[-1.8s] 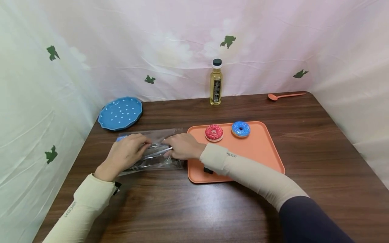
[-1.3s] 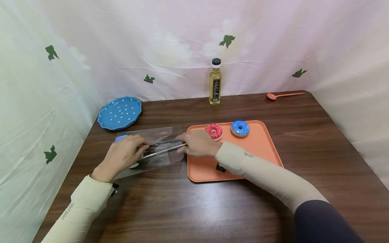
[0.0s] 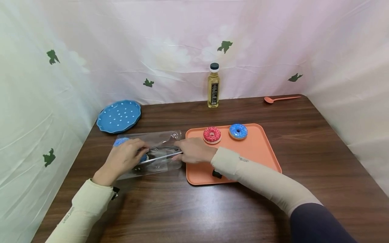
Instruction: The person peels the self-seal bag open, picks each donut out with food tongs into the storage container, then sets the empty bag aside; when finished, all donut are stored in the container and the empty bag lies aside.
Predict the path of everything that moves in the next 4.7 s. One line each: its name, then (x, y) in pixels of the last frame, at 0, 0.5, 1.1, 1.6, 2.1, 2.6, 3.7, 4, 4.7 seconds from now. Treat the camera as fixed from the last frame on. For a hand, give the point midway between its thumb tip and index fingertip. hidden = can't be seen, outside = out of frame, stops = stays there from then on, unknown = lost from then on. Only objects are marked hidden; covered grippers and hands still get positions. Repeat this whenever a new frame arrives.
metal food tongs: (163, 153) (182, 149) (208, 146) (227, 153) (240, 156) (246, 160) (217, 148) (202, 145) (183, 145)
blue donut with dark sprinkles: (143, 157) (159, 151) (184, 146) (203, 152) (212, 156) (216, 160) (214, 162) stops
right hand: (175, 154) (198, 153) (226, 152) (248, 161) (261, 164) (269, 168) (240, 153) (221, 147) (203, 150)

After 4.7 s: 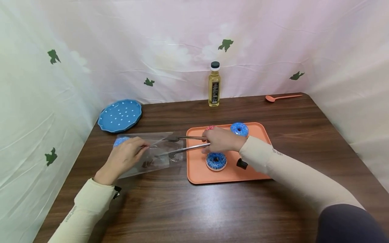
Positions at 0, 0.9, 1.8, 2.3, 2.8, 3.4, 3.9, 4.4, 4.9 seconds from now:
metal food tongs: (184, 144) (160, 144) (156, 142) (161, 141) (175, 140) (176, 141) (192, 141) (213, 141) (243, 145)
blue donut with light sprinkles: (122, 142) (122, 142) (121, 143) (135, 143) (150, 144) (154, 146) (168, 142) (187, 139) (214, 136)
right hand: (204, 149) (170, 148) (168, 144) (176, 144) (191, 142) (194, 146) (212, 146) (235, 150) (265, 159)

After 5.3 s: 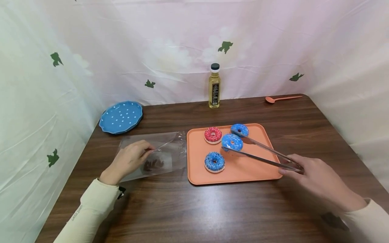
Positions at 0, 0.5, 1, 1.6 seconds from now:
metal food tongs: (264, 155) (270, 159) (275, 159) (283, 160)
blue donut with light sprinkles: (232, 142) (237, 153) (242, 155) (246, 158)
right hand: (285, 169) (292, 175) (298, 170) (306, 167)

